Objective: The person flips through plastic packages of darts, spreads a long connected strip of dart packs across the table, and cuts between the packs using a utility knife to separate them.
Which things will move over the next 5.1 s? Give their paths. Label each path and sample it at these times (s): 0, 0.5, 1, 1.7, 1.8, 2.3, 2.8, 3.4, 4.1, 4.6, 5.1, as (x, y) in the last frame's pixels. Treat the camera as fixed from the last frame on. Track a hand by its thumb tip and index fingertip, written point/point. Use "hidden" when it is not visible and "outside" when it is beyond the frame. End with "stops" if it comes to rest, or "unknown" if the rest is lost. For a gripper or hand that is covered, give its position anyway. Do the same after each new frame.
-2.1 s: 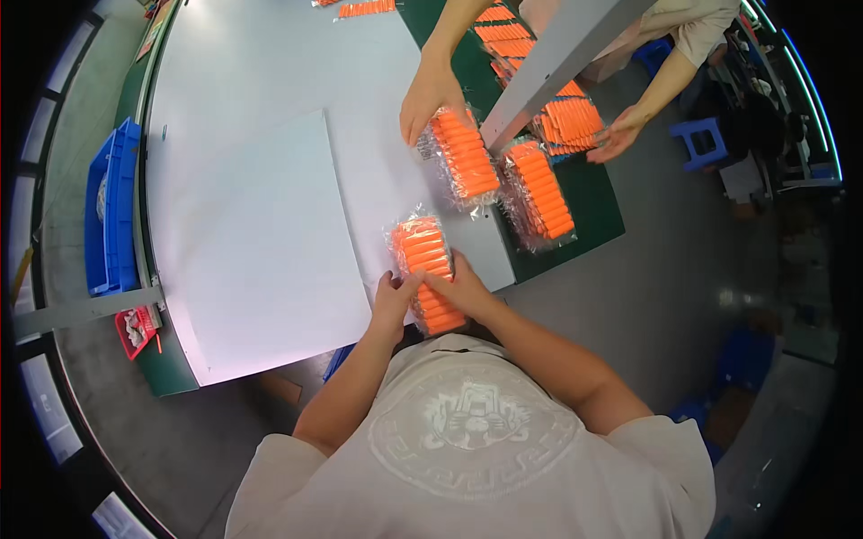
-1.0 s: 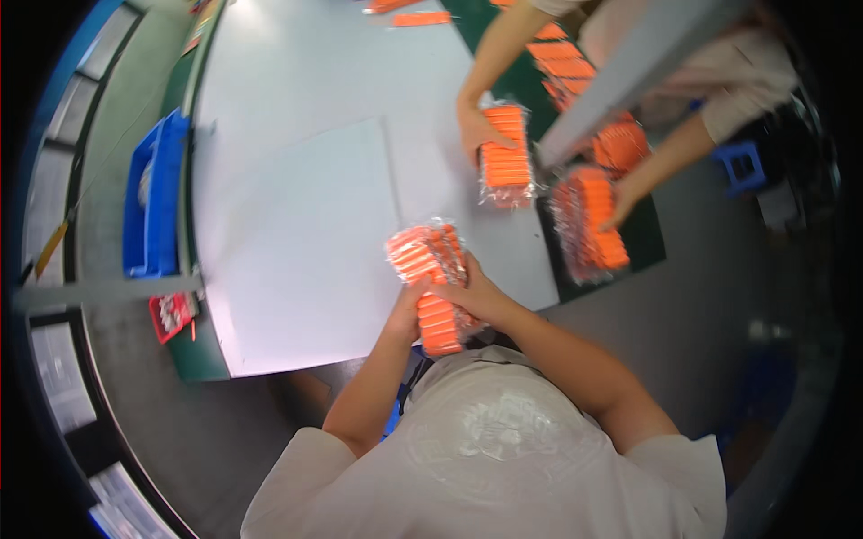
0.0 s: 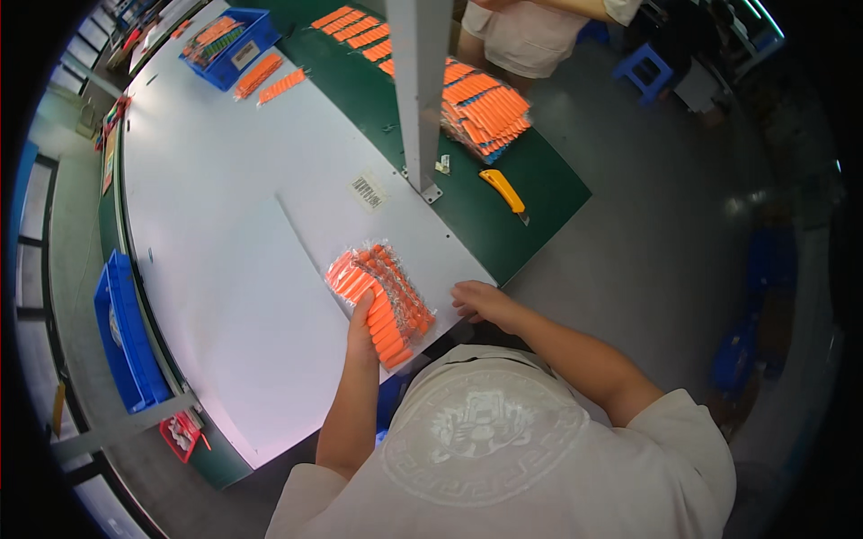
thick stack of orange dart packs: (383, 303) (528, 204) (618, 162) (689, 35) (699, 31) outside outside outside outside outside outside
left hand: (366, 292)/(383, 283) (413, 232)/(425, 225) (440, 238)/(440, 228) (577, 117)/(577, 118) (595, 102)/(594, 102) (591, 38)/(588, 38) outside outside outside outside outside
right hand: (453, 290)/(454, 291) (563, 306)/(564, 311) (633, 288)/(632, 291) (622, 206)/(622, 210) (626, 195)/(628, 200) (614, 136)/(615, 139) (558, 70)/(562, 75) outside/(431, 1) outside outside (222, 5)/(220, 14)

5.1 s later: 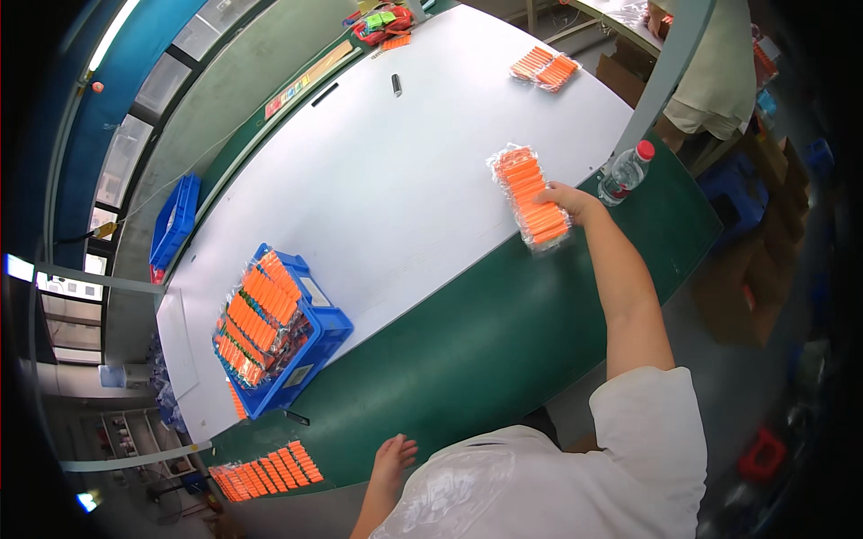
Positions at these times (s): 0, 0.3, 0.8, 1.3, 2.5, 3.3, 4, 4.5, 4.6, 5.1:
thick stack of orange dart packs: (531, 198) (531, 189) (531, 191) (535, 179) (567, 177) (563, 184) stops
blue crate of dart packs: (276, 330) (276, 330) (276, 330) (276, 330) (276, 330) (276, 330) (269, 345) (271, 285) (260, 281) (243, 281)
left hand: (400, 435)/(405, 436) (401, 437)/(407, 438) (406, 425)/(410, 426) (462, 346)/(453, 330) (481, 343)/(477, 341) (343, 515)/(359, 518) unknown
right hand: (533, 198)/(529, 191) (535, 188)/(528, 184) (543, 191)/(543, 155) (533, 201)/(533, 179) (549, 189)/(552, 166) (445, 454)/(437, 437) (293, 362)/(319, 357) (295, 279)/(298, 283) (281, 274)/(286, 278) (309, 398)/(309, 381)

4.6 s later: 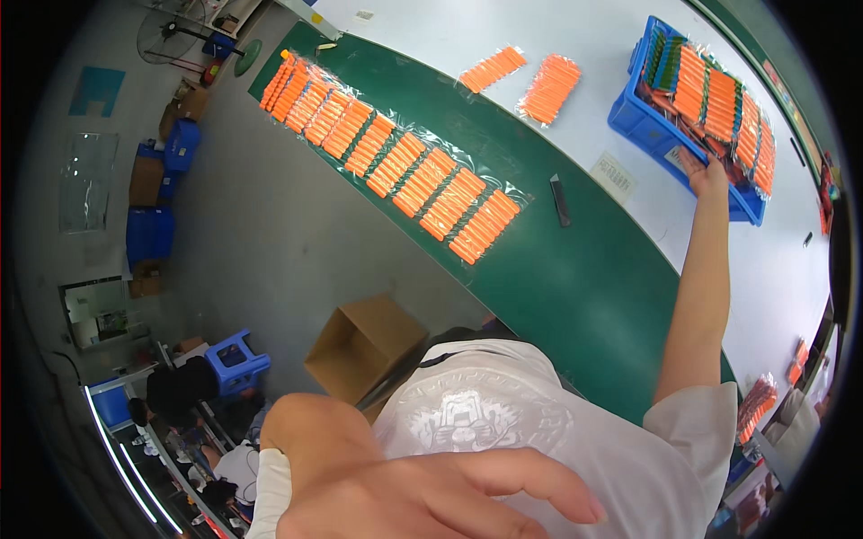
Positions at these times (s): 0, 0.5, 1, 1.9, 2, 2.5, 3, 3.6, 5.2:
thin stack of orange dart packs: (550, 89) (550, 89) (550, 89) (547, 83) (551, 86) (371, 123) (308, 178) (320, 178) (290, 189)
slim black knife blade case: (560, 201) (560, 201) (570, 198) (591, 246) stops
right hand: (710, 153)/(696, 149) (575, 204)/(591, 195) (574, 209)/(584, 211) (547, 101)/(564, 112) (548, 102)/(563, 112) (431, 153)/(440, 126) (391, 215)/(440, 160) (362, 208)/(399, 146) (344, 211)/(366, 147)

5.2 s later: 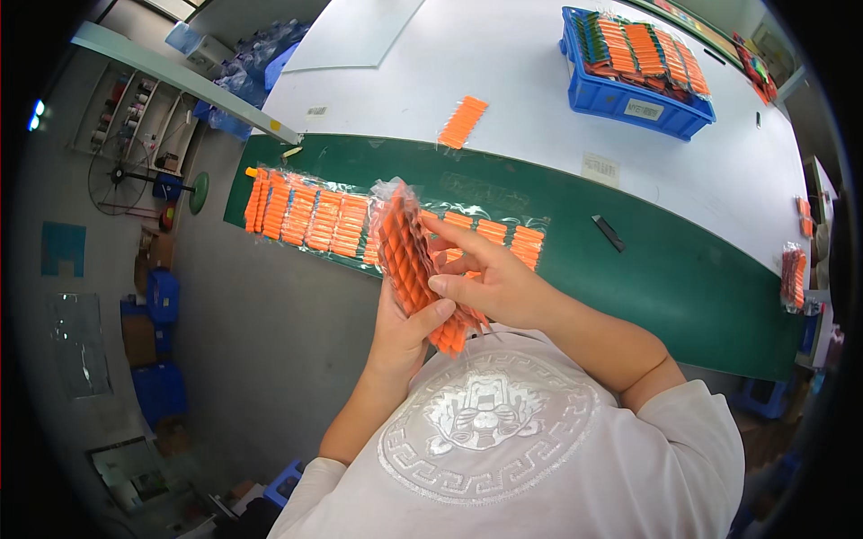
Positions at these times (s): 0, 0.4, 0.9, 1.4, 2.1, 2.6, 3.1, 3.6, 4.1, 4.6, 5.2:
thin stack of orange dart packs: (421, 267) (416, 272) (423, 277) (406, 278) (424, 292) (425, 285) (433, 280) (426, 282) (426, 282) (427, 282) (417, 289)
left hand: (447, 301)/(425, 246) (441, 303)/(422, 251) (442, 309)/(421, 256) (429, 311)/(413, 260) (426, 320)/(418, 269) (446, 311)/(420, 255) (449, 309)/(426, 255) (446, 313)/(433, 258) (447, 315)/(434, 257) (451, 312)/(432, 256) (429, 312)/(418, 263)
right hand: (436, 285)/(424, 219) (437, 283)/(423, 225) (436, 275)/(424, 243) (437, 329)/(423, 244) (461, 284)/(440, 248) (450, 286)/(436, 245) (452, 286)/(435, 244) (449, 290)/(444, 238) (443, 294)/(440, 242) (439, 289)/(440, 242) (447, 278)/(427, 246)

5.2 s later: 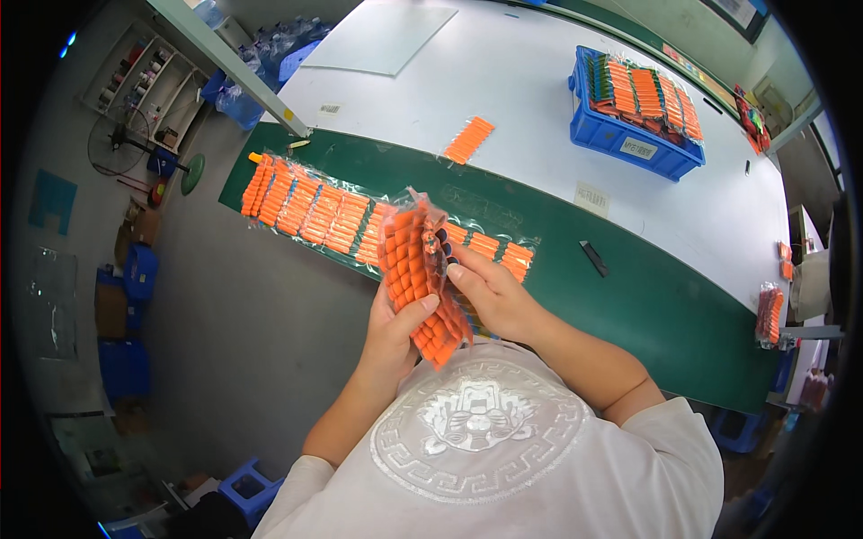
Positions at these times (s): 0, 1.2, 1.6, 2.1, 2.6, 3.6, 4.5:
thin stack of orange dart packs: (422, 278) (445, 267) (445, 269) (438, 270) (429, 268) (432, 273) (435, 262)
left hand: (433, 298)/(424, 254) (456, 272)/(445, 243) (458, 277)/(444, 248) (440, 274)/(430, 245) (440, 278)/(431, 245) (424, 293)/(430, 250) unknown
right hand: (454, 269)/(436, 240) (468, 261)/(449, 240) (475, 256)/(452, 242) (444, 312)/(437, 242) (434, 311)/(432, 243) (432, 305)/(433, 242) (438, 317)/(433, 240)

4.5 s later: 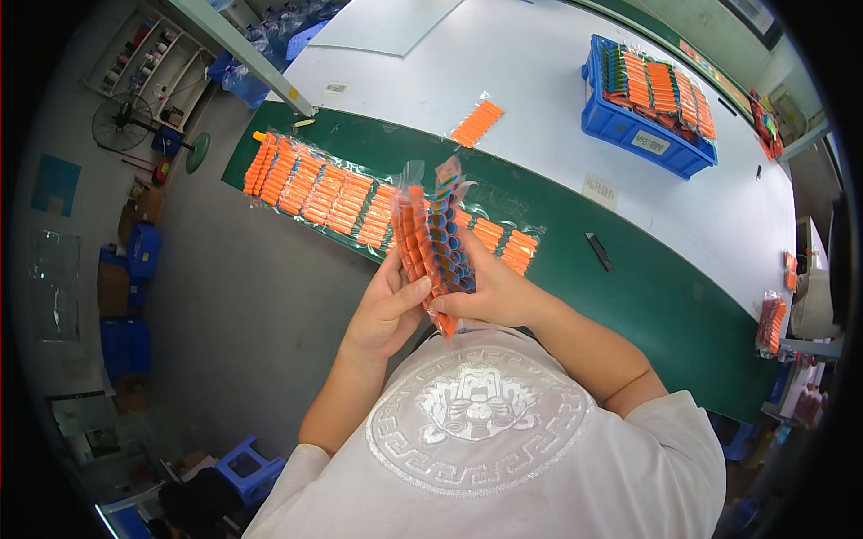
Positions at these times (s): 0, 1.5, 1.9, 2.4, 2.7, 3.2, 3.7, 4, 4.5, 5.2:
thin stack of orange dart packs: (434, 249) (436, 262) (440, 252) (436, 250) (435, 248) (447, 226) (571, 135) (553, 141) (562, 149) (562, 149)
slim black knife blade case: (599, 252) (599, 252) (599, 252) (599, 252) (599, 252) (599, 252) (599, 252) (599, 252) (599, 252) (590, 269)
right hand: (435, 306)/(433, 226) (465, 293)/(439, 231) (476, 292)/(442, 231) (468, 292)/(435, 232) (457, 299)/(436, 231) (449, 282)/(443, 228) (553, 164)/(577, 142) (568, 177)/(597, 161) (604, 299)/(624, 281) (585, 286)/(591, 284)

